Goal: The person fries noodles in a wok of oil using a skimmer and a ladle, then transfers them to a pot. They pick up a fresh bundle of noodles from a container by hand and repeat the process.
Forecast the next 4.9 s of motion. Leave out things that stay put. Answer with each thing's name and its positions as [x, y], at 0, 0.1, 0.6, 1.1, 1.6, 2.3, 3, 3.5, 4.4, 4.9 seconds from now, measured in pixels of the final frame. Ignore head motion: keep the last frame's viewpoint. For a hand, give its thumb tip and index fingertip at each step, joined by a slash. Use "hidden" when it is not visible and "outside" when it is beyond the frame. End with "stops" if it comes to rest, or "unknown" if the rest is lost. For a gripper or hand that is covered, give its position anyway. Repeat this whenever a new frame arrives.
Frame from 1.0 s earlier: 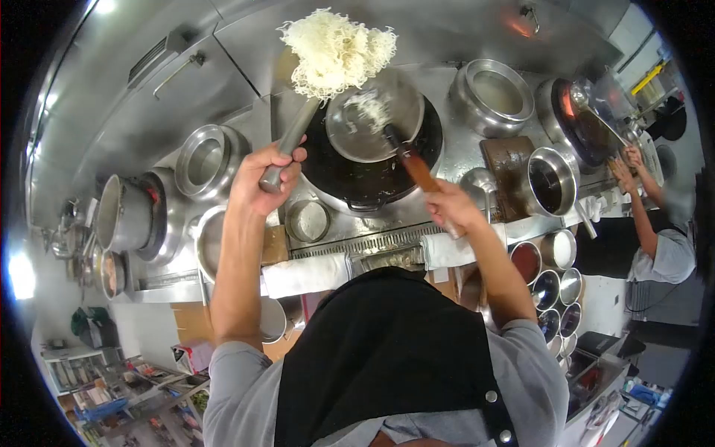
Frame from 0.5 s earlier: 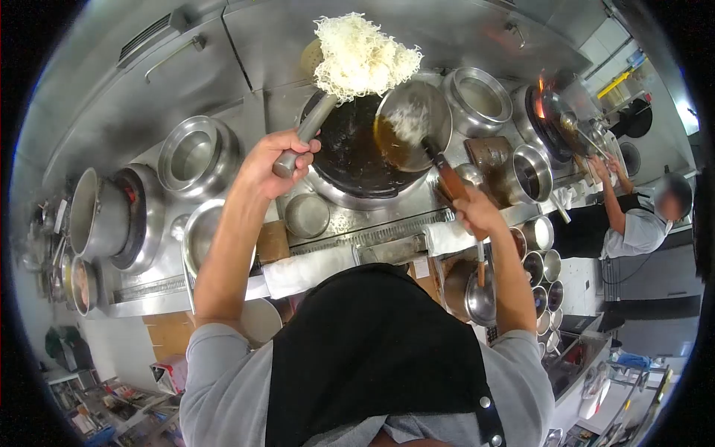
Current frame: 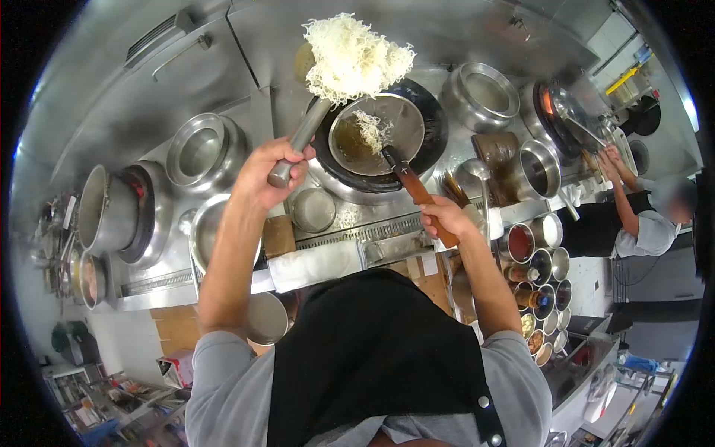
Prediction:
perforated metal skimmer with steel handle: [321, 105] [329, 105] [377, 128] [377, 152] [355, 153] [322, 143] [352, 156] [363, 163] [296, 131] [296, 146]
large bundle of white fried noodles: [354, 58] [361, 59] [403, 77] [396, 105] [363, 112] [340, 102] [369, 113] [377, 118] [319, 85] [318, 105]
mesh strainer with wooden handle: [382, 143] [389, 140] [469, 106] [469, 129] [462, 107] [455, 80] [487, 103] [496, 98] [414, 129] [441, 104]
small clump of noodle scraps: [372, 131] [379, 128] [460, 92] [460, 116] [453, 89] [437, 60] [477, 88] [485, 82] [401, 118] [423, 83]
left hand: [294, 154]/[313, 138] [303, 156]/[317, 142] [355, 182]/[364, 165] [367, 193]/[368, 182] [350, 190]/[350, 183] [306, 181]/[311, 176] [337, 201]/[338, 191] [351, 210]/[356, 195] [275, 173]/[283, 166] [279, 182]/[286, 175]
right hand: [421, 206]/[418, 206] [428, 205]/[424, 204] [493, 182]/[491, 180] [486, 200]/[485, 200] [477, 202]/[478, 200] [465, 178]/[461, 175] [498, 173]/[496, 171] [509, 174]/[502, 166] [413, 193]/[414, 196] [432, 190]/[433, 191]

